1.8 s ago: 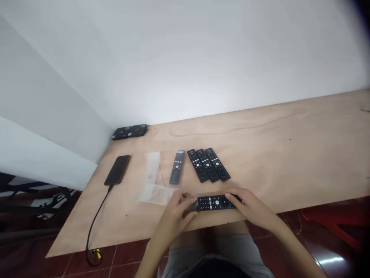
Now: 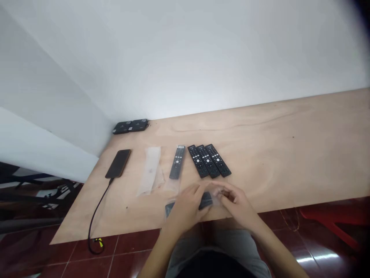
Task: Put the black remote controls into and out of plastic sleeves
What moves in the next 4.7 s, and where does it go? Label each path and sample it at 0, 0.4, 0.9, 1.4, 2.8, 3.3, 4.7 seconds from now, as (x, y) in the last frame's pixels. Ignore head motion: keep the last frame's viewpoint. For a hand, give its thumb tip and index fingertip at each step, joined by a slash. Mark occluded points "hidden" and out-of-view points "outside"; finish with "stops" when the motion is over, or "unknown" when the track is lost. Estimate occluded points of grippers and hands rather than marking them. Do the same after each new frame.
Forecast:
black remote in plastic sleeve: (177, 162) (177, 162) (170, 164) (170, 163) (174, 158) stops
black remote control: (191, 205) (206, 204) (203, 204) (189, 178) (184, 159) stops
black remote control: (198, 161) (198, 161) (198, 161) (198, 161) (198, 161) (200, 174) (204, 199)
clear plastic sleeve: (194, 204) (206, 204) (204, 204) (190, 179) (185, 163) stops
left hand: (206, 206)/(212, 182) (206, 204)/(207, 179) (175, 181)/(177, 177) (172, 181)/(176, 175) (181, 181)/(183, 169) (184, 182)/(185, 171) (192, 197)/(190, 194)
right hand: (218, 193)/(212, 183) (221, 211)/(213, 206) (228, 218)/(214, 207) (199, 199)/(192, 187) (196, 188)/(192, 177) (201, 192)/(198, 185) (214, 203)/(210, 187)

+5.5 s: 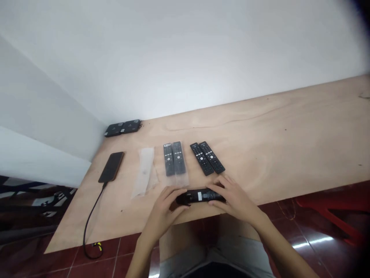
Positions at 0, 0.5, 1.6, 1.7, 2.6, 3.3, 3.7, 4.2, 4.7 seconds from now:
black remote control: (199, 196) (200, 197) (209, 191) (210, 190) (222, 203) (218, 202) (213, 201) (207, 207) (203, 202)
clear plastic sleeve: (143, 171) (143, 171) (144, 171) (144, 171) (174, 183) (167, 188) (161, 200) (167, 216) (177, 207)
left hand: (186, 205)/(188, 191) (188, 207)/(189, 194) (136, 196)/(140, 190) (135, 195)/(138, 194) (194, 205)/(198, 202) (196, 208)/(198, 196) (191, 212)/(194, 195) (203, 216)/(204, 196) (192, 211)/(195, 191)
right hand: (211, 201)/(206, 188) (210, 203)/(205, 188) (217, 192)/(211, 186) (219, 190)/(212, 184) (229, 211)/(223, 196) (226, 207)/(217, 192) (220, 207)/(212, 191) (214, 212)/(206, 199) (223, 192)/(218, 177)

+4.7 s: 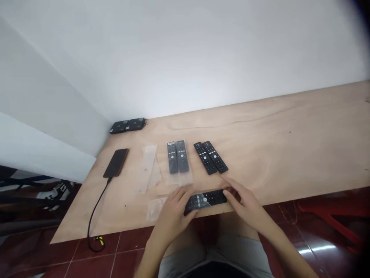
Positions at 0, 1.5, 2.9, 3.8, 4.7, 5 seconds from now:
black remote control: (205, 200) (205, 185) (191, 157) stops
black remote control: (205, 158) (205, 158) (220, 193) (200, 198) stops
clear plastic sleeve: (179, 204) (206, 187) (192, 162) stops
left hand: (194, 209)/(198, 189) (178, 184)/(181, 176) (199, 204)/(200, 189) (189, 197)/(189, 195) (185, 205)/(185, 192) (179, 207)/(179, 192)
right hand: (226, 191)/(221, 176) (219, 206)/(211, 195) (238, 204)/(231, 201) (213, 202)/(206, 188) stops

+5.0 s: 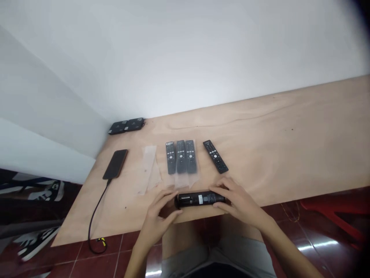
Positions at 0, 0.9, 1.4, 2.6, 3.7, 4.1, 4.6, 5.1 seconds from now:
black remote control: (201, 199) (203, 200) (209, 194) (225, 198) (209, 198) (204, 200) (205, 199) (216, 199)
clear plastic sleeve: (147, 169) (147, 169) (146, 172) (174, 184) (166, 207) (182, 205) (207, 198) (218, 198)
left hand: (179, 208)/(179, 192) (180, 204)/(184, 192) (142, 198)/(146, 196) (196, 202)/(205, 194) (202, 211)/(206, 189) (203, 206)/(209, 186) (211, 206)/(213, 182) (213, 207)/(223, 187)
right hand: (215, 203)/(208, 190) (215, 205)/(208, 194) (221, 187)/(217, 187) (233, 206)/(225, 192) (220, 202)/(213, 182) (224, 193)/(214, 183) (226, 191)/(221, 175) (243, 190)/(236, 180)

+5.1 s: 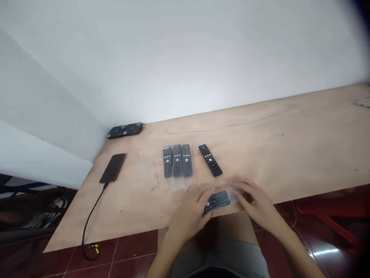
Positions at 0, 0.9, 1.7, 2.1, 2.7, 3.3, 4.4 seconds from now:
black remote control: (210, 202) (219, 192) (197, 160) stops
black remote control: (210, 160) (210, 160) (210, 160) (210, 160) (228, 178) (198, 203) (193, 203)
clear plastic sleeve: (213, 201) (220, 192) (198, 165) stops
left hand: (208, 210)/(217, 190) (184, 193)/(187, 184) (183, 195)/(187, 184) (184, 196)/(187, 187) (185, 196)/(184, 181) (182, 211)/(184, 201) (182, 210)/(186, 196)
right hand: (237, 193)/(230, 183) (232, 208)/(230, 205) (204, 186)/(199, 180) (208, 198)/(201, 188) (241, 192)/(239, 188) (215, 210)/(210, 205) (211, 205)/(202, 193)

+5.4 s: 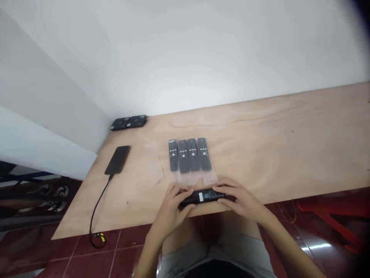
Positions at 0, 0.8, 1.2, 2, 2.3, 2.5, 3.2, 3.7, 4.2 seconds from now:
black remote control: (202, 196) (208, 189) (210, 197) (208, 195) (203, 196) (198, 197) (191, 200) (164, 214) (203, 200)
clear plastic sleeve: (154, 161) (159, 175) (162, 184) (158, 184) (153, 209) (152, 215) (165, 209) (166, 212) (205, 199)
left hand: (193, 204)/(196, 192) (172, 195)/(175, 193) (181, 196)/(183, 195) (182, 202)/(190, 194) (190, 204)/(193, 188) (187, 207)/(188, 188) (190, 207)/(194, 188) (198, 201)/(205, 189) (204, 208)/(208, 195)
right hand: (219, 200)/(210, 190) (215, 196)/(210, 182) (219, 203)/(213, 189) (216, 202)/(209, 188) (211, 202)/(204, 188) (206, 202)/(199, 190) (211, 194)/(203, 181) (199, 198)/(194, 180) (225, 198)/(218, 187)

